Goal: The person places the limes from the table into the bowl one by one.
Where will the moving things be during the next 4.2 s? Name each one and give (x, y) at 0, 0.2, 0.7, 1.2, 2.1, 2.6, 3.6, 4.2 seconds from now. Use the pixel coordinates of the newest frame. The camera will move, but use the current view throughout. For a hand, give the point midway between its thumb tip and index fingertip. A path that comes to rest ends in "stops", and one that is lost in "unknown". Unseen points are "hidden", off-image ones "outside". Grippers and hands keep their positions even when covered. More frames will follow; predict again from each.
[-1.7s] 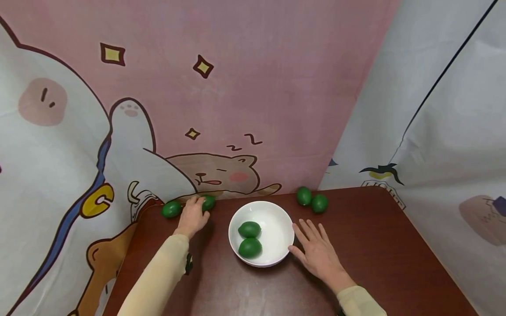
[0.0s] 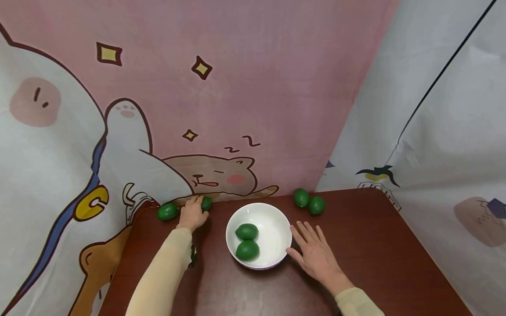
green lime: (204, 204) (204, 204) (205, 204) (207, 207) (209, 216) (210, 220) (211, 229) (212, 233)
left hand: (209, 204) (209, 204) (210, 205) (212, 208) (213, 217) (215, 222) (217, 229) (218, 234)

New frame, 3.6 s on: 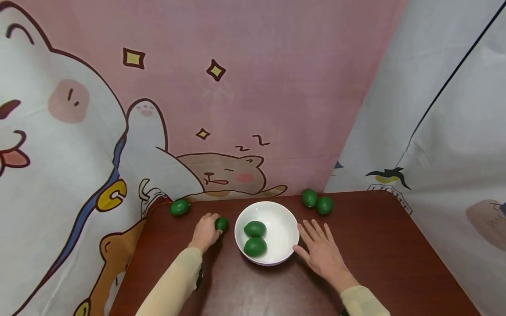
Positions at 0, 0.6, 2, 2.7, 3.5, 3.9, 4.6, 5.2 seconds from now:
green lime: (221, 225) (222, 229) (222, 221) (232, 218) (247, 224) (255, 231) (262, 240) (267, 246)
left hand: (226, 225) (227, 230) (229, 221) (241, 217) (255, 224) (262, 231) (270, 240) (274, 247)

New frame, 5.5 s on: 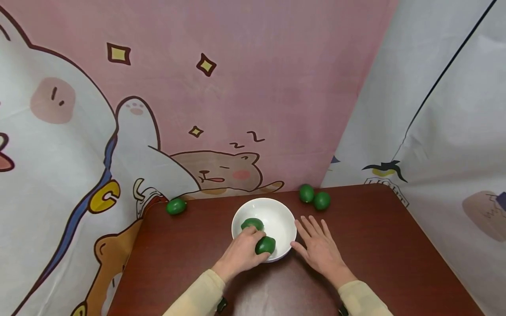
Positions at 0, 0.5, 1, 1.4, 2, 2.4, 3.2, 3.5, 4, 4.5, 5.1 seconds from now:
left hand: (273, 247) (274, 247) (273, 249) (273, 250) (273, 249) (270, 247) (259, 238) (254, 235) (240, 232) (226, 230) (215, 230)

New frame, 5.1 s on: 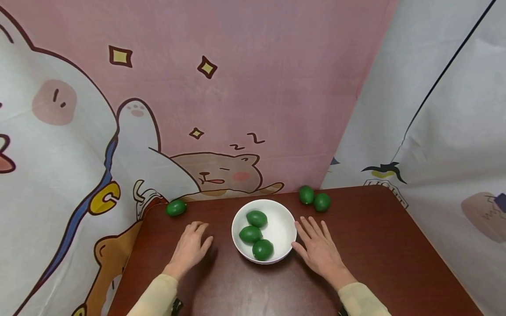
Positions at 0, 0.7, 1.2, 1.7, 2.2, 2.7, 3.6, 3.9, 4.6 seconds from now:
left hand: (215, 231) (200, 222) (194, 217) (189, 213) (186, 212) (183, 208) (183, 208) (183, 208) (186, 211)

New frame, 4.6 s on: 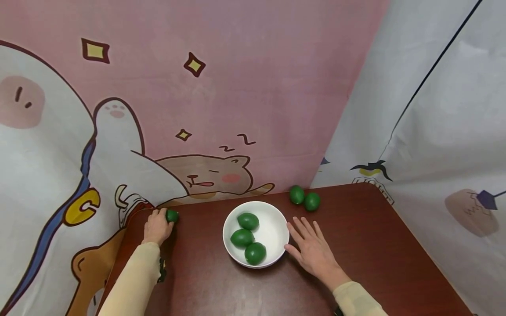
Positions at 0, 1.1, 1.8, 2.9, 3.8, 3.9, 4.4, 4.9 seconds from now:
green lime: (171, 216) (176, 223) (180, 230) (188, 239) (195, 244) stops
left hand: (173, 216) (180, 225) (184, 230) (193, 239) (199, 245) stops

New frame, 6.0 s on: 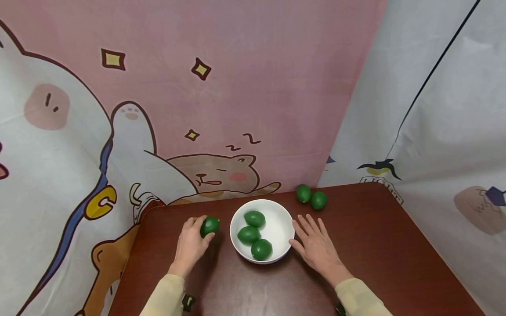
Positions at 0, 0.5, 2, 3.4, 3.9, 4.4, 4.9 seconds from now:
green lime: (210, 227) (213, 223) (240, 220) (254, 224) (259, 225) (264, 228) (268, 231)
left hand: (216, 226) (220, 222) (247, 219) (261, 225) (266, 226) (270, 228) (273, 232)

